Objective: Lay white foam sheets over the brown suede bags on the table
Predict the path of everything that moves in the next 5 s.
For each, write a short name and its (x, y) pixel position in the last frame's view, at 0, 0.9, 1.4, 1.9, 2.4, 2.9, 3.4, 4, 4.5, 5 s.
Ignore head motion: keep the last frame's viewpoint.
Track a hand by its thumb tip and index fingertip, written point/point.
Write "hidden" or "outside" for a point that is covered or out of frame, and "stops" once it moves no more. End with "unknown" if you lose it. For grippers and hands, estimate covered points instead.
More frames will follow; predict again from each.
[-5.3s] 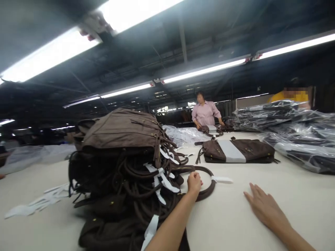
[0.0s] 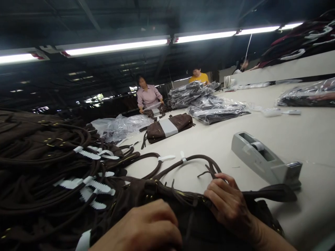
brown suede bag: (186, 220) (181, 217) (194, 221) (192, 215) (191, 210) (189, 208) (196, 209) (195, 204) (193, 205) (192, 207)
left hand: (172, 236)/(177, 243) (157, 168)/(157, 169) (179, 187)/(178, 187) (176, 180)/(177, 187) (182, 179)/(180, 179) (189, 170)/(184, 173) (194, 161)/(190, 167) (190, 158)/(189, 159) (187, 158)/(186, 159) (186, 176)/(185, 177)
right hand: (210, 194)/(206, 199) (200, 195)/(203, 196) (199, 188)/(201, 191) (179, 181)/(184, 183) (189, 182)/(188, 182) (188, 178)/(186, 178) (194, 175)/(196, 177) (187, 171)/(188, 170) (185, 164)/(189, 173) (190, 168)/(191, 175)

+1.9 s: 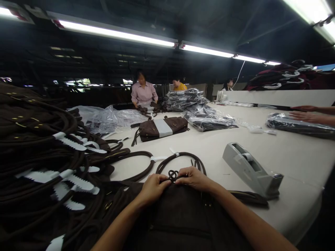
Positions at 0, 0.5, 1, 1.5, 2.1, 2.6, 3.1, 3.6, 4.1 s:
brown suede bag: (178, 220) (177, 215) (176, 212) (182, 214) (182, 209) (180, 210) (179, 211) (180, 210) (179, 216)
left hand: (172, 181)/(171, 189) (177, 181)/(175, 181) (186, 172)/(179, 175) (191, 164)/(186, 170) (188, 161)/(186, 161) (186, 160)/(183, 161) (184, 178)/(181, 179) (182, 182)/(182, 179) (180, 186)/(180, 185)
right hand: (175, 183)/(179, 185) (185, 184)/(183, 185) (184, 180)/(182, 181) (190, 177)/(191, 180) (184, 173)/(184, 173) (183, 166)/(185, 176) (189, 170)/(188, 177) (191, 183)/(189, 182) (195, 161)/(194, 163)

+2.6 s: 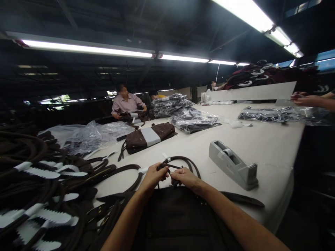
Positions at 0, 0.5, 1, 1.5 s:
brown suede bag: (175, 220) (172, 223) (174, 219) (177, 227)
left hand: (170, 167)/(168, 169) (169, 187)/(167, 188) (168, 191)/(169, 188) (169, 195)/(168, 194)
right hand: (168, 174)/(171, 183) (173, 178)/(174, 185) (177, 190)/(176, 189) (181, 166)/(181, 169)

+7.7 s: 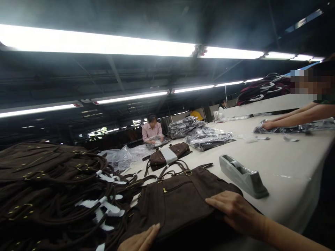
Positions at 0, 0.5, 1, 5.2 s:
brown suede bag: (183, 206) (181, 203) (180, 212) (180, 225)
right hand: (218, 214)/(203, 206) (226, 209)/(214, 209) (229, 213)/(211, 205) unknown

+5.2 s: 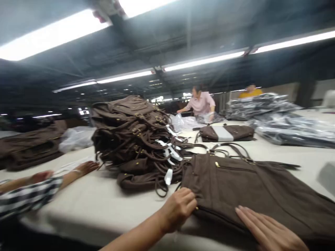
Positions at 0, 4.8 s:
brown suede bag: (246, 195) (234, 196)
left hand: (196, 203)/(194, 207) (299, 235)/(303, 224)

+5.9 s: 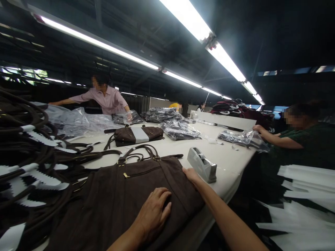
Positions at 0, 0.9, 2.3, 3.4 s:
brown suede bag: (133, 202) (142, 209) (144, 206) (143, 197)
left hand: (170, 204)/(173, 195) (101, 195)/(106, 183) (88, 195)/(92, 205) outside
right hand: (182, 168)/(182, 174) (169, 174)/(170, 166) (142, 185)/(140, 176) (100, 178)/(101, 186)

